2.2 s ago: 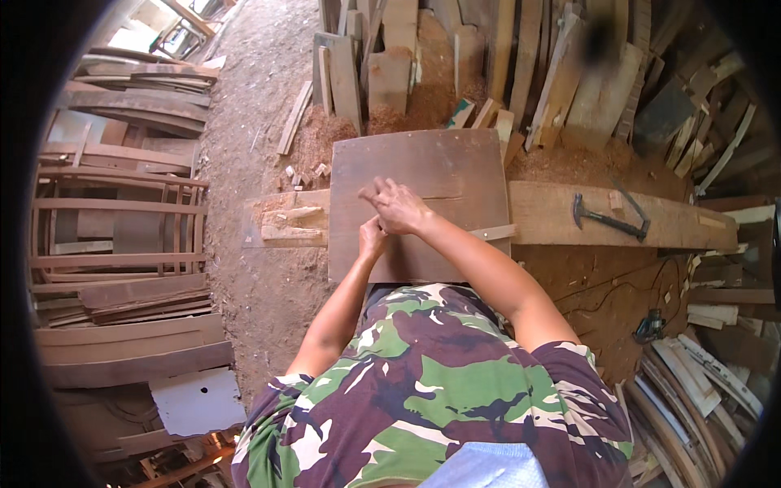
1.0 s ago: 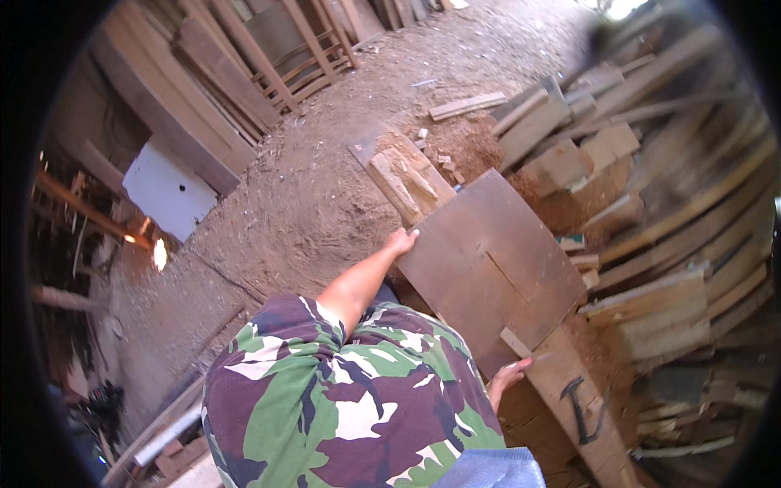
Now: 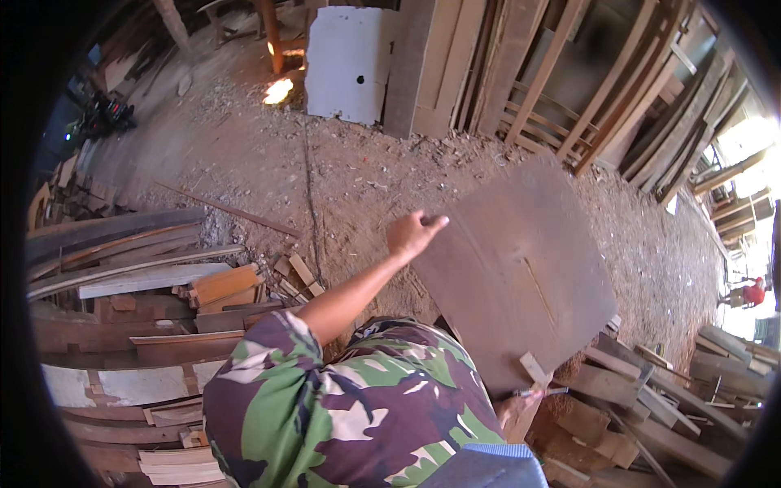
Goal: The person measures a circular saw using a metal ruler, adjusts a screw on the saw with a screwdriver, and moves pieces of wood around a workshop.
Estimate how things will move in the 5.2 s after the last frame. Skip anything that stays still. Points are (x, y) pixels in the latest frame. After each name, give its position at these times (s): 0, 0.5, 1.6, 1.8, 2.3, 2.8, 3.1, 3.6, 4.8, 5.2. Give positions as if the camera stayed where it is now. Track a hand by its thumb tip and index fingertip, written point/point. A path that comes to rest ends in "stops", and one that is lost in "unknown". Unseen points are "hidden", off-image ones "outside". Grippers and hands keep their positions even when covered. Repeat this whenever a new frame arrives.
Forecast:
brown plywood panel with slot: (522, 278) (492, 86) (371, 63) (395, 189) stops
red-handled screwdriver: (535, 393) (532, 241) (396, 228) (350, 247) (316, 267) (328, 317) (346, 325) (458, 438) (479, 478) (471, 487)
left hand: (450, 222)/(425, 230) (447, 95)/(429, 84) (365, 69)/(361, 64) (404, 113)/(406, 115) (399, 155)/(402, 153) (425, 206)/(429, 205) (461, 235)/(462, 230) (489, 400)/(481, 398) (486, 453)/(495, 462) (478, 460)/(496, 465)
right hand: (537, 384)/(533, 378) (535, 246)/(519, 254) (393, 234)/(384, 239) (348, 249)/(340, 248) (322, 274)/(312, 260) (328, 313)/(322, 306) (353, 333)/(344, 317) (450, 423)/(443, 416) (345, 385)/(345, 380) (351, 454)/(351, 450)

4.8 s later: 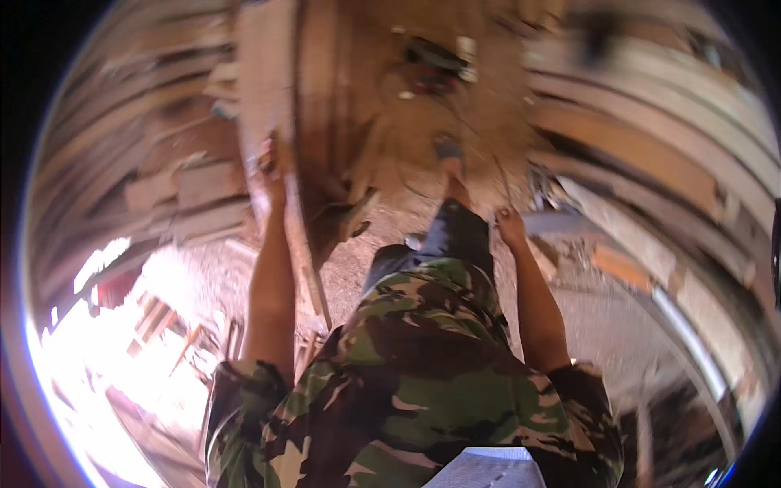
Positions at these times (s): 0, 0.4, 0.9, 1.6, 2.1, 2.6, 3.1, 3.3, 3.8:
long pale wooden post: (234, 82) (234, 82) (234, 82) (262, 67) (268, 68) (228, 91) (189, 129) (178, 146) (143, 225)
left hand: (282, 164)/(262, 152) (286, 166)/(259, 161) (269, 166)/(265, 172) (275, 171)/(271, 170) (273, 171)/(270, 172) (274, 170)/(273, 171) (271, 171)/(273, 172) (270, 171)/(273, 173) (262, 158)/(244, 176)
right hand: (496, 210)/(496, 210) (482, 119)/(483, 119) (263, 66)/(262, 60) (239, 70)/(232, 54) (245, 66)/(235, 56) (232, 89)/(212, 72) (195, 129)/(183, 104) (185, 150)/(173, 121) (152, 232)/(119, 196)

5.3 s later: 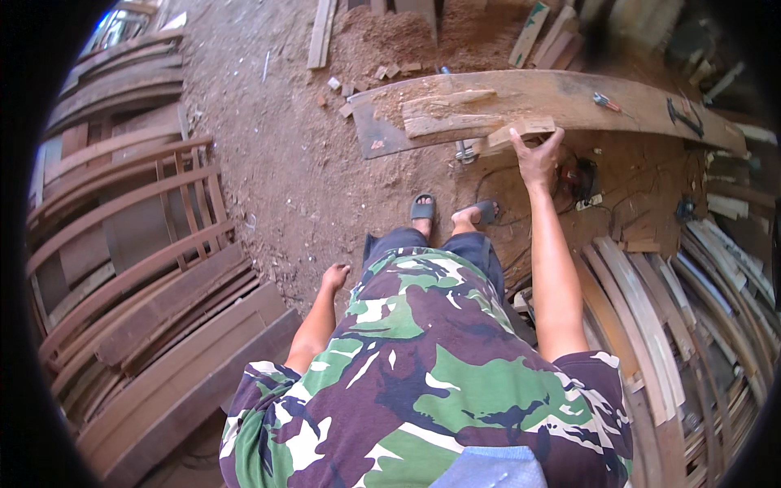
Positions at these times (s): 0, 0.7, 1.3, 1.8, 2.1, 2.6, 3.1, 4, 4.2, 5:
long pale wooden post: (515, 134) (514, 136) (470, 115) (494, 134) (499, 134) (505, 133) (512, 128) stops
metal bar clamp: hidden (529, 297) (529, 297) (529, 297) (526, 297) (536, 307) (490, 238) (425, 150) stops
left hand: (352, 265)/(345, 265) (466, 117)/(465, 105) (435, 111)/(437, 98) (471, 126)/(464, 109) (471, 128)/(461, 112) (474, 139)/(470, 128) (485, 143)/(483, 123) (494, 145)/(475, 120) (487, 145)/(465, 123) (482, 142)/(476, 119)
right hand: (510, 130)/(546, 124) (475, 158)/(516, 154) (541, 311)/(549, 310) unknown

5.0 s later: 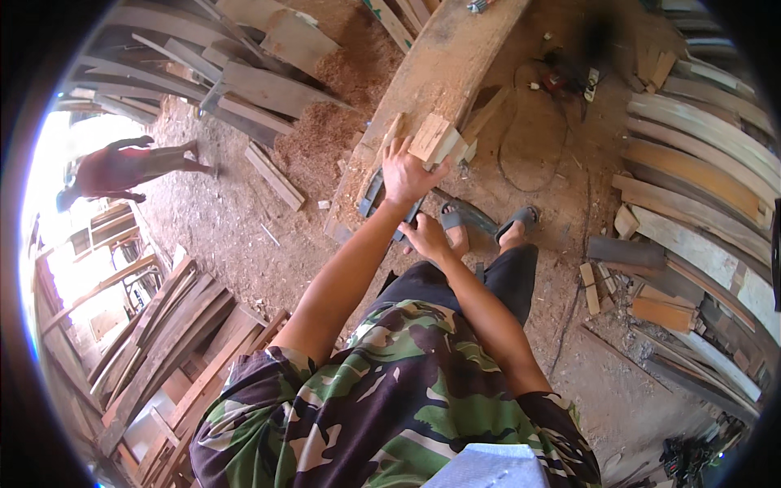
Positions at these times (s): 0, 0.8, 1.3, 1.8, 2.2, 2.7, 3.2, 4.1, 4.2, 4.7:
metal bar clamp: (417, 210) (411, 205) (407, 221) (417, 221) (414, 201) (416, 200) (419, 193) (408, 192) (406, 191) (425, 198)
left hand: (447, 162)/(423, 147) (390, 182)/(373, 167) (380, 191)/(364, 177) (358, 149)/(345, 141) (361, 124)/(354, 120) (360, 125)/(356, 123) (367, 123)/(361, 124) stops
right hand: (397, 223)/(410, 230) (397, 224)/(406, 225) (402, 243)/(412, 242) (445, 233)/(447, 234) (437, 209)/(436, 216) (439, 206)/(440, 211) (443, 209)/(445, 213) (438, 212)/(444, 210) (439, 212)/(446, 211) (517, 201)/(526, 186)

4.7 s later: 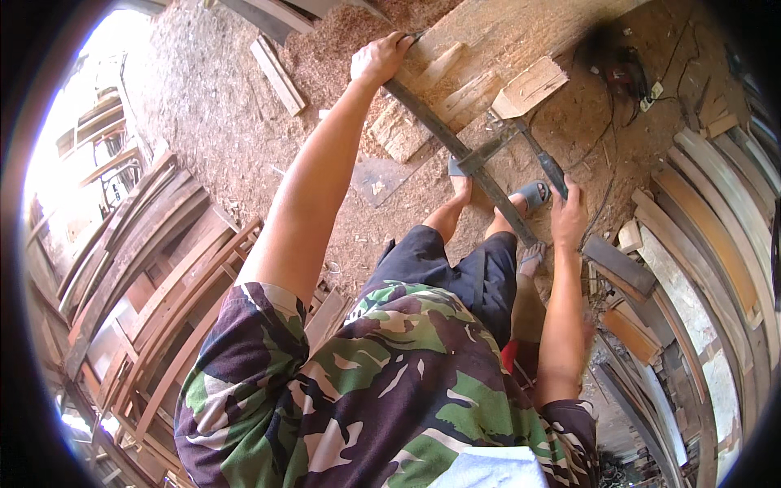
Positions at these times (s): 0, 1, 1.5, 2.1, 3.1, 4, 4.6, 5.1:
metal bar clamp: (461, 151) (460, 152) (459, 156) (441, 154) (426, 174) (382, 215) (437, 168) (484, 183)
red circular saw: (625, 76) (625, 76) (625, 76) (625, 76) (625, 76) (625, 75) (704, 128) (737, 171)
left hand: (411, 39)/(401, 35) (414, 40)/(402, 37) (407, 40)/(398, 28) (466, 197)/(468, 178) (523, 177)/(519, 168) (487, 216)/(480, 215) (532, 166)/(501, 179) (588, 170)/(569, 154)
right hand: (553, 185)/(568, 174) (551, 157)/(546, 173) (538, 190)/(532, 179) (519, 186)/(519, 174) (660, 219)/(658, 217) (624, 90)/(623, 84) (701, 138)/(697, 125) (756, 194)/(751, 174)

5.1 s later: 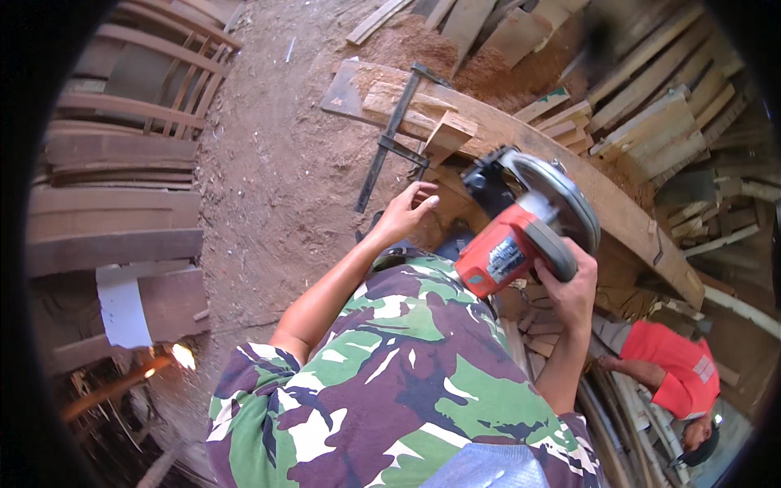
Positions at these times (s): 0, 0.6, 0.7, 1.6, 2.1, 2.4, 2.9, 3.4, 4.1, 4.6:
red circular saw: (527, 226) (505, 170) (504, 170) (503, 166) stops
left hand: (436, 200)/(434, 191) (454, 159)/(448, 158) (454, 157)/(445, 154) (460, 143)/(444, 144) (457, 139)/(447, 145) stops
right hand: (537, 261)/(540, 247) (526, 192)/(525, 179) stops

